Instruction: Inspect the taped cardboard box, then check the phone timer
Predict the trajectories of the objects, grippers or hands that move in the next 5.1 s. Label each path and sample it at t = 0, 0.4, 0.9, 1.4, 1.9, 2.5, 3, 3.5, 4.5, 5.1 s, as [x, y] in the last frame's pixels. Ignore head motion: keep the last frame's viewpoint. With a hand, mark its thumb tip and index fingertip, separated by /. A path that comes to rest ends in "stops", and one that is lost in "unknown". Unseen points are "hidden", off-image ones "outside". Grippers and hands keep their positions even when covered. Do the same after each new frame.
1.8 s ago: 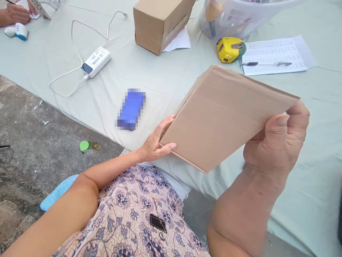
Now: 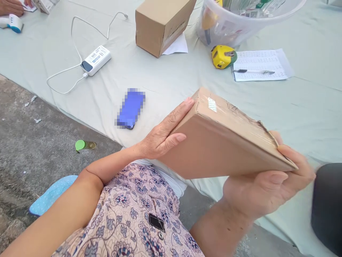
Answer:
taped cardboard box with scribbles: [222, 136] [239, 131] [221, 130] [219, 122] [219, 122] [215, 129] [213, 135] [215, 131] [192, 115] [193, 118]
left hand: [186, 139]/[196, 99] [176, 128]/[190, 102] [187, 138]/[180, 96] [185, 148]/[208, 140] [179, 135]/[196, 132] [173, 133]/[187, 132] [185, 164]/[195, 127] [178, 126]/[191, 114] [149, 105]/[155, 98] [159, 113]/[159, 100]
right hand: [267, 170]/[277, 145] [228, 182]/[302, 178] [229, 178]/[240, 158] [227, 163]/[227, 154] [221, 163]/[216, 152] [220, 156]/[245, 119] [230, 159]/[257, 140] [244, 166]/[248, 146] [207, 157]/[217, 144] [206, 151]/[212, 143]

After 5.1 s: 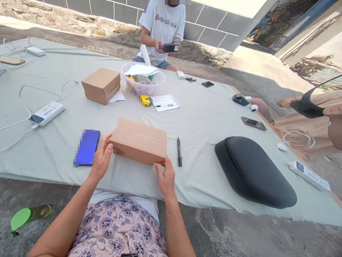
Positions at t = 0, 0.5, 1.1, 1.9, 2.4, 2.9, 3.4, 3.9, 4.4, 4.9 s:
taped cardboard box with scribbles: [138, 141] [134, 141] [140, 139] [133, 136] [133, 133] [140, 135] [141, 140] [140, 141] [139, 142] [138, 146]
left hand: [111, 144]/[112, 134] [108, 141]/[108, 138] [111, 144]/[110, 137] [112, 144]/[115, 129] [100, 139]/[106, 129] [106, 138]/[112, 131] [106, 140]/[114, 136] [109, 142]/[114, 145] [113, 147]/[110, 144] [119, 150]/[105, 135]
right hand: [156, 163]/[158, 156] [157, 165]/[156, 157] [161, 160]/[158, 154] [148, 159]/[148, 150] [157, 160]/[158, 152] [164, 160]/[166, 153] [166, 160]/[172, 150] [154, 162]/[163, 148] [158, 162]/[166, 148] [162, 162]/[168, 147]

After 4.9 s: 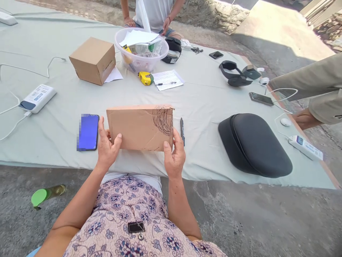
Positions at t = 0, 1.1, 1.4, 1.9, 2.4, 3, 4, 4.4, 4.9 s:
taped cardboard box with scribbles: [141, 128] [148, 131] [148, 129] [144, 128] [145, 127] [152, 127] [155, 124] [140, 119] [144, 113]
black marker pen: [182, 131] [182, 131] [182, 131] [182, 123] [180, 136] [234, 166] hidden [189, 131] [170, 133]
left hand: [121, 135]/[105, 120] [140, 124]/[139, 106] [140, 125]/[139, 106] [143, 127]/[138, 105] [147, 127]/[138, 104] [149, 123]/[137, 102] [149, 131]/[137, 105] [132, 125]/[117, 107] [136, 127]/[119, 109]
right hand: [166, 143]/[173, 128] [162, 145]/[159, 134] [165, 141]/[163, 129] [174, 132]/[176, 125] [181, 133]/[178, 128] [206, 151]/[209, 134] [167, 156]/[166, 147] [182, 133]/[183, 122] [177, 139]/[171, 129]

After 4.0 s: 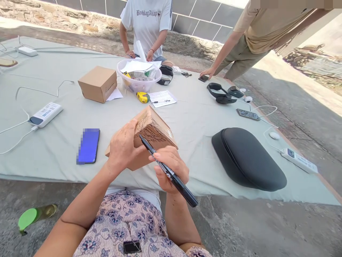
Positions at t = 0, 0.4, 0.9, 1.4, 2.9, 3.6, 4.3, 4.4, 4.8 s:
taped cardboard box with scribbles: [148, 136] [136, 132] [140, 127] [140, 126] [142, 120] stops
smartphone with blue-purple screen: [88, 146] [88, 146] [88, 146] [88, 146] [92, 144] [99, 145] [120, 147] [124, 148] [127, 148]
black marker pen: [168, 171] [179, 142] [165, 146] [169, 151] stops
left hand: [146, 144]/[135, 120] [130, 137]/[117, 121] [134, 140]/[119, 123] [130, 146]/[120, 129] [82, 149]/[82, 149] [89, 146]/[89, 147] [106, 152]/[106, 151] [110, 153]/[109, 151] [113, 153]/[113, 152]
right hand: [161, 165]/[158, 155] [177, 146]/[177, 136] [173, 152]/[167, 142] [176, 151]/[175, 143] [151, 155]/[151, 147] [154, 154]/[155, 148] [128, 174]/[128, 158] [127, 177]/[128, 160] [127, 174]/[129, 165]

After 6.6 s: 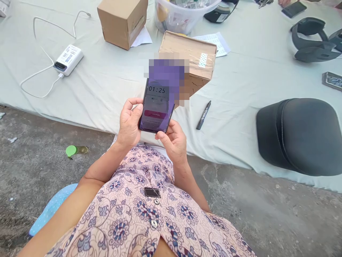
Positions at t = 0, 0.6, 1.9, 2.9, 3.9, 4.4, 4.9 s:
smartphone with blue-purple screen: [160, 99] [158, 102] [154, 102] [151, 104] [150, 102] stops
left hand: [144, 102]/[140, 104] [143, 104]/[139, 105] [139, 104]/[137, 105] [136, 107]/[133, 108] [135, 106]/[131, 106] stops
right hand: [158, 132]/[159, 120] [155, 133]/[157, 121] [151, 135]/[154, 121] [150, 133]/[151, 122] [149, 133]/[150, 121] [162, 126]/[164, 113] [164, 119]/[164, 102]

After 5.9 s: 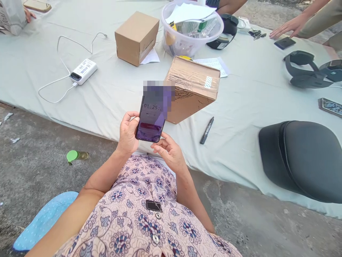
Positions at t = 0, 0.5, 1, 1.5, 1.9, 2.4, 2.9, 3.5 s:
smartphone with blue-purple screen: [153, 113] [143, 109] [137, 102] [127, 98] [125, 102] [125, 98] [126, 98] [121, 102]
left hand: [142, 116]/[137, 117] [132, 111]/[128, 113] [128, 105]/[126, 105] [119, 100]/[118, 97] [113, 102]/[119, 99] [120, 104]/[127, 100] [120, 103]/[128, 101] [155, 118]/[148, 100]
right hand: [154, 146]/[154, 131] [160, 142]/[160, 131] [158, 142]/[157, 133] [157, 144]/[156, 135] [158, 144]/[156, 136] [159, 145]/[158, 138] [159, 145]/[158, 138] [185, 132]/[188, 128]

